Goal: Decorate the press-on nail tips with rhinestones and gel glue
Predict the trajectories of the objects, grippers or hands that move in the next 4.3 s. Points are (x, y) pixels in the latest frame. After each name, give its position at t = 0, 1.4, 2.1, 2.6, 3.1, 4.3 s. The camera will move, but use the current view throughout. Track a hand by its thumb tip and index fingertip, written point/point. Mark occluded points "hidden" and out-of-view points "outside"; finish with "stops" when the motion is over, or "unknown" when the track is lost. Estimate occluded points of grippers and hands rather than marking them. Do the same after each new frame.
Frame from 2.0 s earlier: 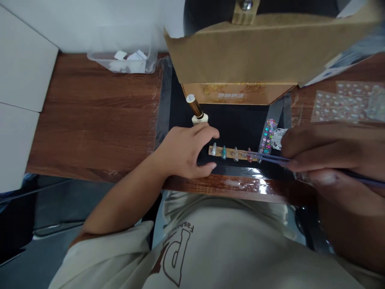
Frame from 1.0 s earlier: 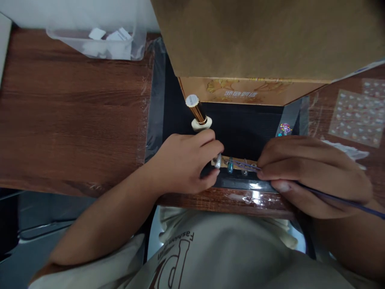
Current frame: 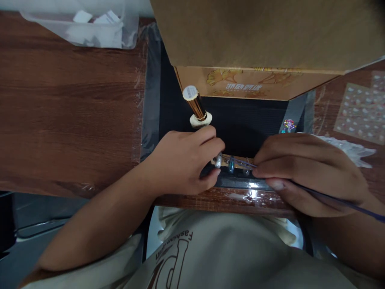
purple tweezers: (310, 190) (332, 171) (333, 171) (341, 171) (337, 170) (342, 170)
left hand: (214, 167)/(215, 154) (213, 168)/(215, 161) (215, 169)/(216, 158) (214, 171)/(219, 167) (217, 169)/(214, 164) (217, 172)/(215, 165)
right hand: (269, 180)/(258, 184) (317, 178)/(300, 175) (313, 176)/(302, 174) (317, 171)/(310, 173) (314, 171)/(305, 174) (320, 172)/(311, 176)

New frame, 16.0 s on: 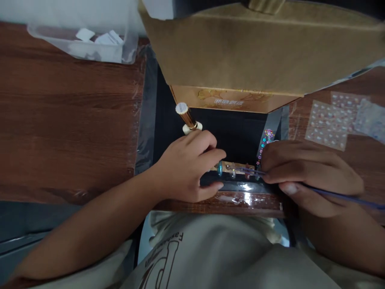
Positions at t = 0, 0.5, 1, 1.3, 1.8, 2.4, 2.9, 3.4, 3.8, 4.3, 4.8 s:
purple tweezers: (313, 189) (298, 189) (296, 168) (298, 147) (272, 132) (266, 127) (265, 127) (254, 177) (245, 214) (241, 211) (239, 214)
left hand: (217, 179)/(220, 157) (217, 175)/(218, 159) (218, 177)/(220, 163) (218, 180)/(221, 164) (220, 187)/(221, 166) (222, 188)/(222, 166) (221, 186)/(221, 165) (195, 170)/(200, 164) (202, 166)/(202, 160) stops
right hand: (279, 188)/(269, 188) (267, 189)/(259, 191) (273, 173)/(261, 175) (272, 149)/(262, 157) (249, 134)/(247, 144) (242, 132)/(244, 141) (240, 128)/(242, 135) unknown

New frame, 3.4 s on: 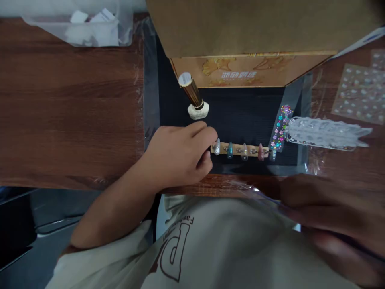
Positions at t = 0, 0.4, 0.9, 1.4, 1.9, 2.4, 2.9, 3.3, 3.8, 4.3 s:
purple tweezers: (268, 155) (258, 194) (253, 192) (252, 195) (252, 194) stops
left hand: (203, 152)/(208, 146) (210, 149)/(209, 143) (210, 148)/(209, 143) (209, 148)/(209, 143) stops

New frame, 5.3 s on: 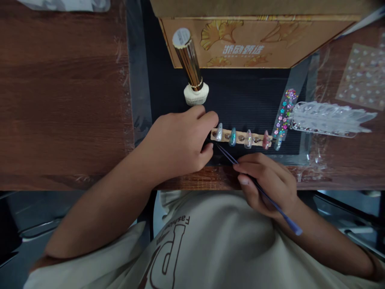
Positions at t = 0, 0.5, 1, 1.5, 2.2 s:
purple tweezers: (256, 185) (294, 162) (382, 110) (371, 87) (350, 70)
left hand: (207, 142)/(207, 132) (206, 141)/(208, 132) (204, 141)/(207, 132) (208, 142)/(209, 129) (229, 139)/(234, 128)

